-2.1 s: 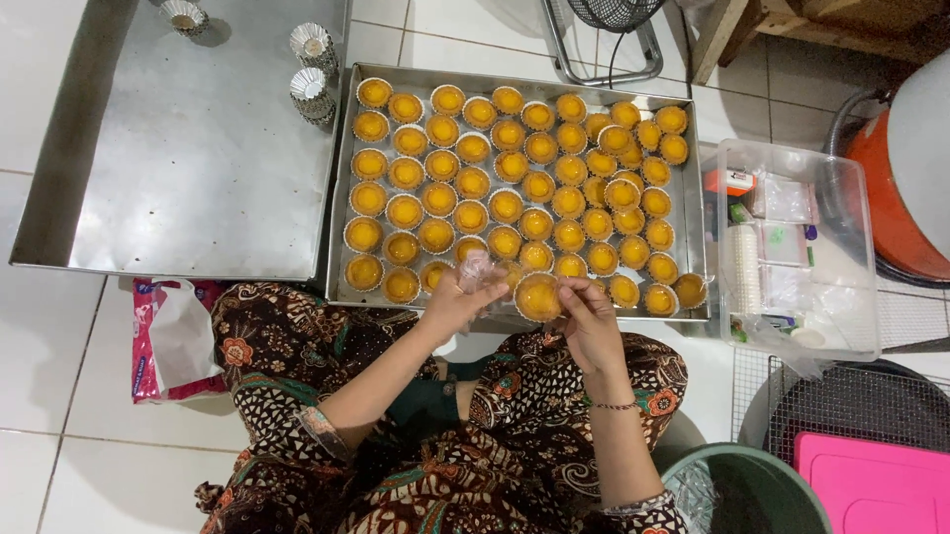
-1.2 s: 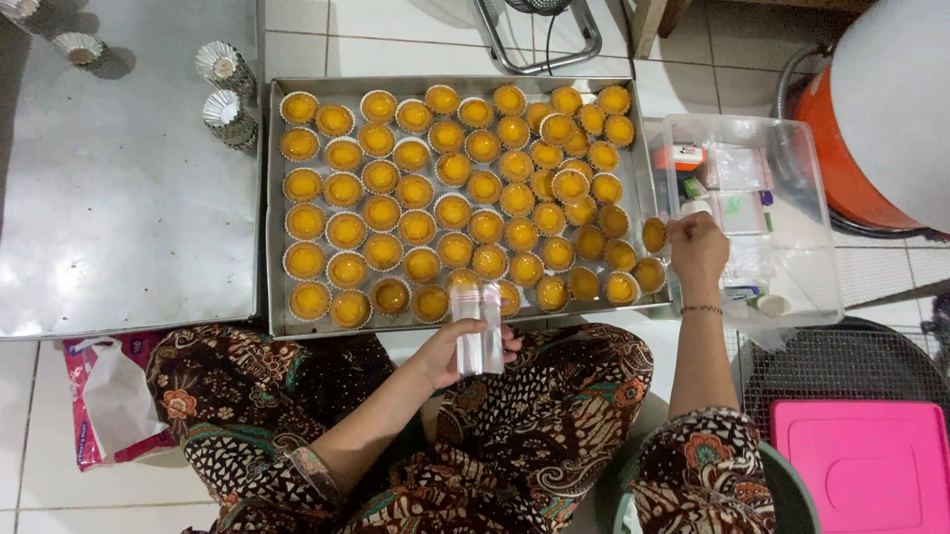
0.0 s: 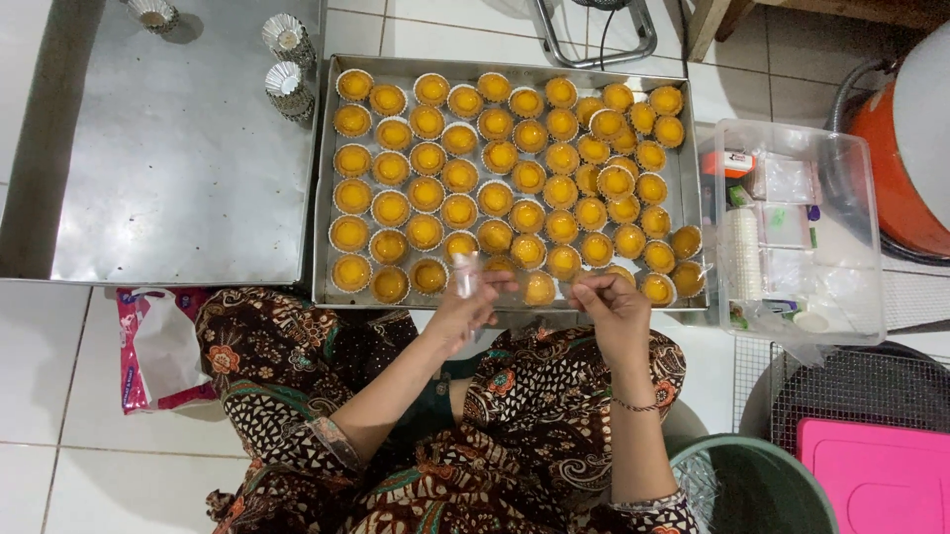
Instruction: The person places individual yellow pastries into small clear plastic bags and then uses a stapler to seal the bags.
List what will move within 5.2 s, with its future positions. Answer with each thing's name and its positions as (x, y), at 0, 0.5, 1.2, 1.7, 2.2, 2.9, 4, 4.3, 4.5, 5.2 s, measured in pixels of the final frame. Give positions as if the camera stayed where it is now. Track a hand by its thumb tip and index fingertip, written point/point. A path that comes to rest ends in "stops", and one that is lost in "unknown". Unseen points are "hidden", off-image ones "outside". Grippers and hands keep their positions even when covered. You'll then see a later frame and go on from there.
stack of clear plastic bags: (466, 288) (488, 273) (471, 252) (468, 266) (499, 270) (554, 273) (519, 202) (506, 207) (491, 205) (479, 212)
yellow pastry tart: (616, 182) (616, 182) (576, 235) (541, 284) (537, 283) (685, 207) stops
yellow pastry tart: (607, 125) (607, 125) (607, 125) (607, 125) (607, 125) (607, 125) (607, 125) (607, 125) (607, 120) (575, 221)
small clear plastic bag: (534, 291) (533, 270) (531, 255) (533, 284) (538, 283) (686, 207) stops
small clear plastic bag: hidden hidden hidden hidden hidden hidden (562, 226) (558, 211) (544, 196) (535, 221)
left hand: (498, 287)/(506, 280) (516, 277)/(505, 291) (500, 249)/(493, 266) (502, 268)/(494, 276) (538, 263)/(531, 271) (560, 275)/(582, 278) (556, 212)/(545, 217) (534, 211)/(525, 218) (518, 203)/(511, 219) (507, 215)/(501, 220)
right hand: (576, 286)/(580, 284) (565, 228)/(572, 246) (562, 257)/(573, 214) (565, 265)/(559, 259) (563, 265)/(566, 273) (694, 195)/(725, 177) (586, 206)/(586, 221) (593, 168)/(589, 188) (584, 132)/(635, 106) (590, 216)/(580, 185)

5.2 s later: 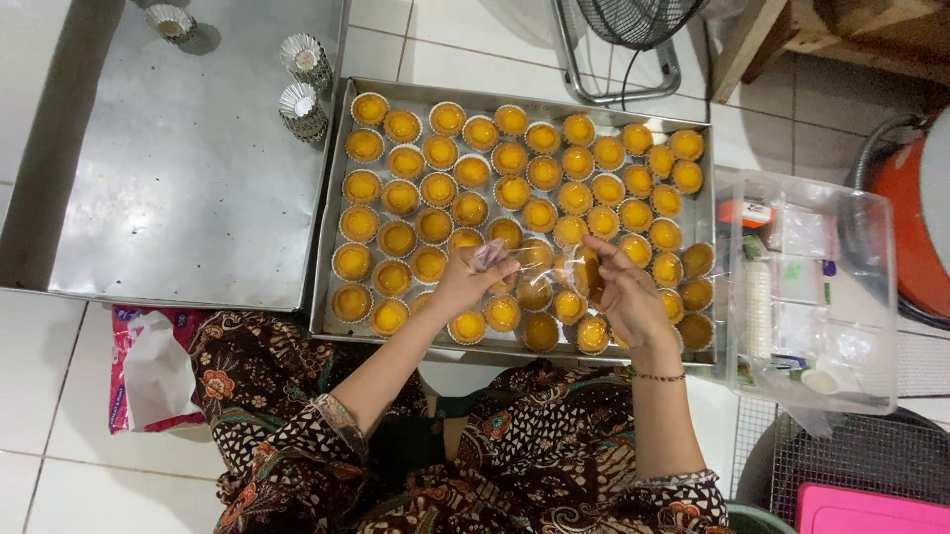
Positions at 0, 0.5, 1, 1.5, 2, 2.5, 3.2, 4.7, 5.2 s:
stack of clear plastic bags: (487, 257) (491, 274) (497, 290) (522, 321) (543, 326) (531, 350) (516, 332) (496, 317) (494, 321)
yellow pastry tart: (585, 271) (568, 293) (554, 298) (687, 237) (697, 227) stops
yellow pastry tart: (669, 304) (669, 304) (669, 304) (669, 304) (669, 304) (669, 304) (669, 304) hidden (576, 358)
small clear plastic bag: (543, 270) (551, 295) (554, 298) (690, 237) (698, 228) stops
small clear plastic bag: hidden hidden hidden hidden hidden (543, 335) (553, 353) (549, 342) (535, 361)
left hand: (516, 262)/(508, 266) (523, 287)/(515, 286) (532, 291)/(515, 307) (538, 314)/(547, 318) (552, 333)/(565, 339) (542, 366)/(542, 377) (545, 352)/(540, 347) (527, 326)/(516, 345) (523, 334)/(514, 344)
right hand: (600, 270)/(592, 236) (589, 296)/(590, 258) (603, 281)/(583, 275) (715, 233)/(731, 223) (589, 279)/(596, 254) (554, 333)/(549, 326) (570, 343)/(580, 354) (621, 331)/(652, 308) (601, 359)/(594, 319)

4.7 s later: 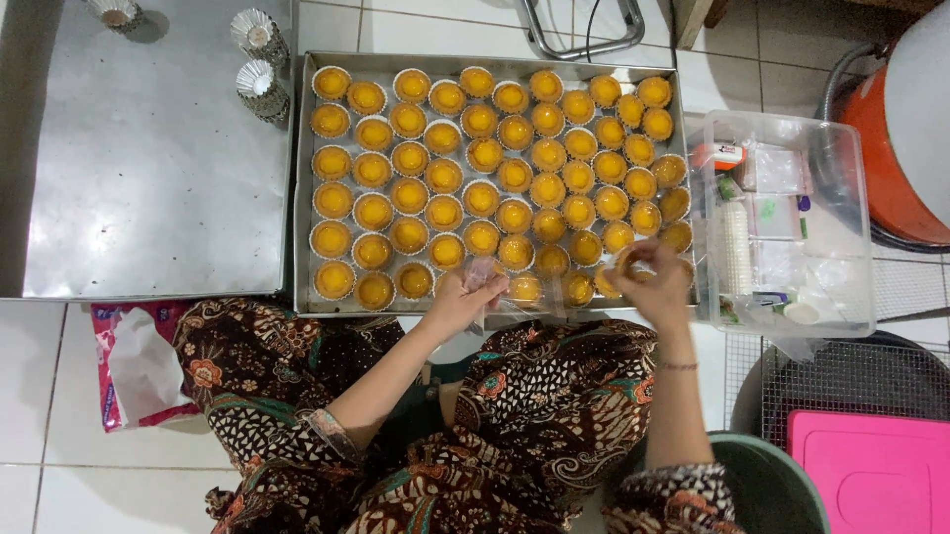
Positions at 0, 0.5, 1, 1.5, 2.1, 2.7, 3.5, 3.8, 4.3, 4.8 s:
stack of clear plastic bags: (478, 276) (476, 280) (485, 276) (489, 293) (522, 318) (519, 329) (497, 290) (503, 290) (483, 289) (480, 284)
yellow pastry tart: hidden (559, 306) (540, 308) (550, 296) (658, 257) stops
small clear plastic bag: (531, 292) (517, 315) (522, 309) (547, 297) (660, 257) stops
left hand: (510, 281)/(501, 302) (506, 288)/(498, 300) (509, 285)/(500, 294) (524, 294)/(519, 291) (531, 325)/(544, 325) (528, 339)/(535, 333) (517, 297)/(511, 306) (523, 298)/(512, 305) (511, 292)/(501, 313) (506, 288)/(494, 311)
right hand: (603, 281)/(632, 255) (585, 306)/(575, 270) (567, 300)/(566, 294) (587, 283)/(582, 288) (601, 269)/(620, 245) (544, 293)/(544, 287) (580, 283)/(574, 309) (566, 280)/(559, 289) (634, 285)/(679, 288) (631, 296)/(672, 283)

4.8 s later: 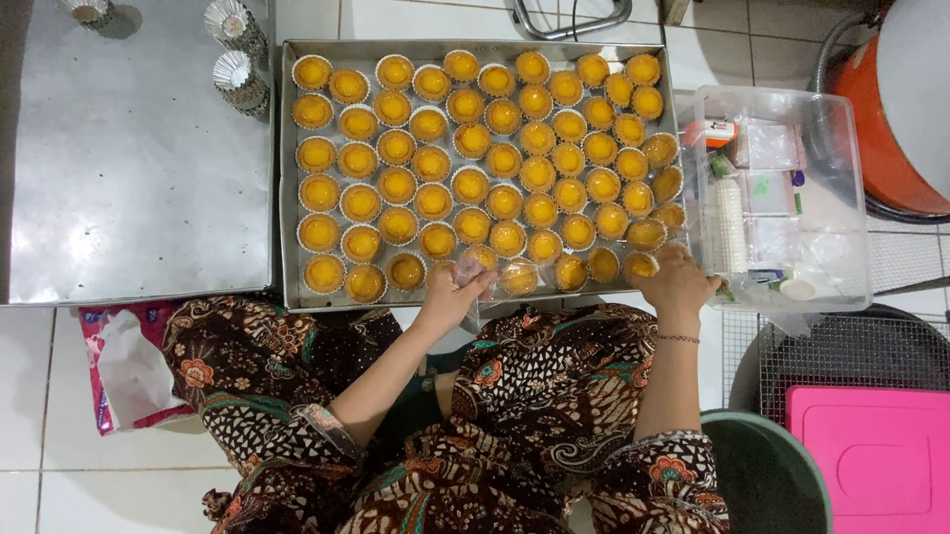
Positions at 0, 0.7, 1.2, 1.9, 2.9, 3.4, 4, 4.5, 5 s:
stack of clear plastic bags: (469, 270) (468, 277) (475, 276) (474, 268) (499, 305) (499, 331) (463, 299) (456, 291) (451, 280)
yellow pastry tart: (640, 267) (660, 268) (576, 293) (555, 303) (642, 267) stops
small clear plastic bag: (520, 282) (518, 285) (527, 297) (531, 293) (645, 267) stops
left hand: (496, 273)/(485, 297) (496, 279)/(487, 299) (504, 289)/(498, 290) (501, 276)/(496, 277) (516, 297)/(529, 284) (519, 345)/(533, 339) (497, 308)/(490, 303) (486, 289)/(482, 294) (483, 281)/(480, 286)
right hand: (624, 276)/(665, 261) (628, 288)/(672, 264) (591, 296)/(583, 262) (579, 289)/(579, 285) (672, 257)/(671, 258) (508, 306)/(510, 289) (532, 290)/(530, 287) (568, 274)/(569, 275) (591, 282)/(611, 244)

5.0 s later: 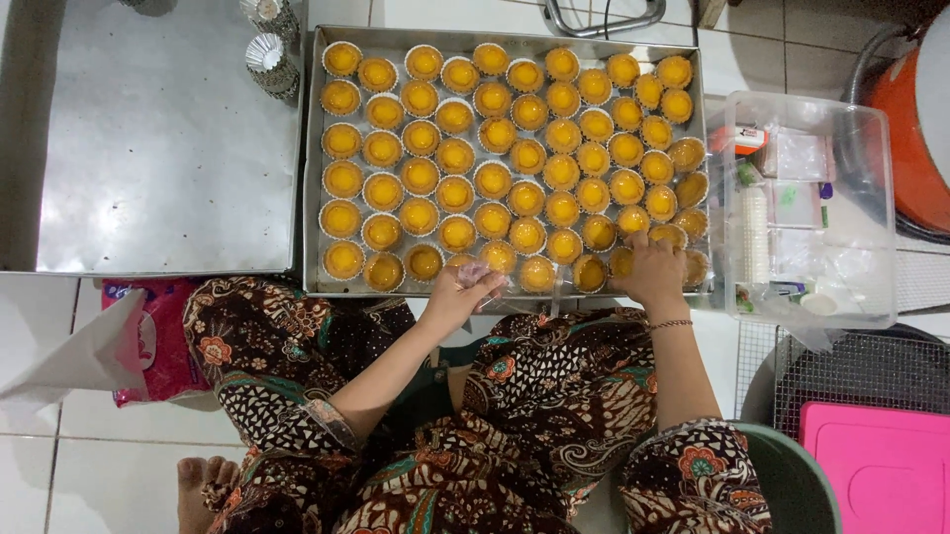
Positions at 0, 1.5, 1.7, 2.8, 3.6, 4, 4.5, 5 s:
stack of clear plastic bags: (472, 274) (490, 278) (490, 295) (470, 295) (476, 293) (466, 275) (472, 277) (480, 271)
yellow pastry tart: (622, 264) (533, 289) (609, 273) (639, 275) stops
yellow pastry tart: (589, 273) (589, 273) (589, 273) (589, 273) (588, 274) (606, 269) (548, 294) (554, 294)
small clear plastic bag: (524, 288) (528, 292) (612, 273) (639, 275) stops
left hand: (504, 277)/(500, 282) (520, 276)/(506, 290) (513, 279)/(528, 268) (503, 288)/(504, 289) (502, 287)/(489, 306) (493, 270)/(487, 285) (493, 271)/(490, 277) (504, 272)/(505, 270)
right hand: (610, 285)/(633, 248) (557, 271)/(553, 274) (651, 264)/(641, 266) (575, 284)/(581, 285) (569, 284)/(609, 262) (581, 287)/(611, 256) (567, 294)/(558, 258) (576, 283)/(572, 273)

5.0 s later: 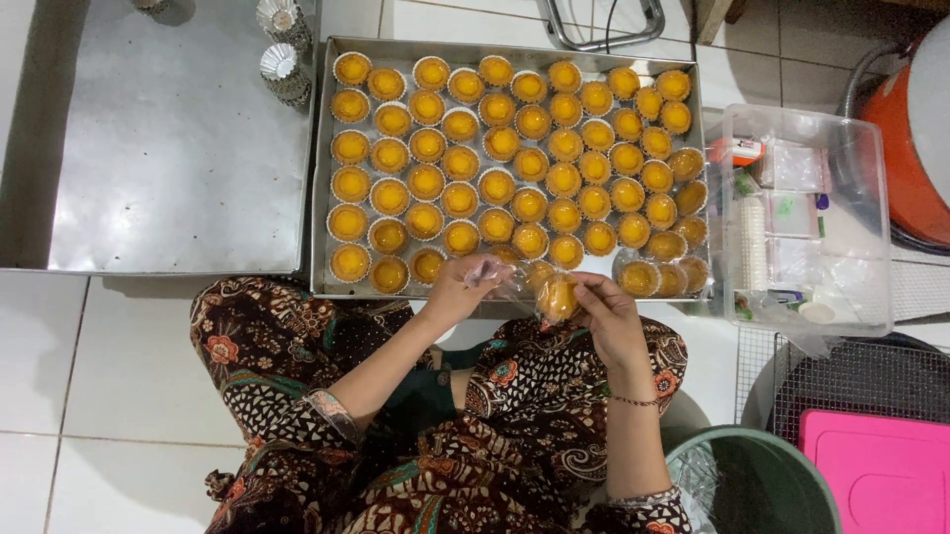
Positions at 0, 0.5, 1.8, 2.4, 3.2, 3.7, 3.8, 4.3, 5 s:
stack of clear plastic bags: (484, 273) (495, 275) (494, 286) (497, 309) (514, 340) (468, 308) (465, 311) (433, 316) (436, 296)
yellow pastry tart: (557, 297) (561, 293) (543, 281) (596, 277) (609, 276) (609, 276) (609, 276) (609, 276) hidden
small clear plastic bag: (534, 288) (543, 291) (542, 281) (601, 278) (607, 276) (607, 276) (607, 276) (607, 276) hidden
small clear plastic bag: hidden hidden hidden hidden (525, 318) (503, 305) (490, 304) (488, 310) (485, 295)
left hand: (507, 275)/(508, 272) (510, 281)/(515, 276) (530, 292)/(527, 268) (518, 307)/(528, 285) (529, 351)/(542, 341) (499, 311)/(494, 301) (489, 314)/(475, 323) (457, 307)/(449, 331) (457, 284)/(450, 309)
right hand: (578, 286)/(573, 276) (578, 280)/(574, 272) (571, 264)/(562, 261) (649, 262)/(627, 270) (529, 305)/(531, 294) (529, 296)/(531, 298) (505, 313)/(517, 314) (527, 280)/(535, 286) (561, 278)/(576, 235)

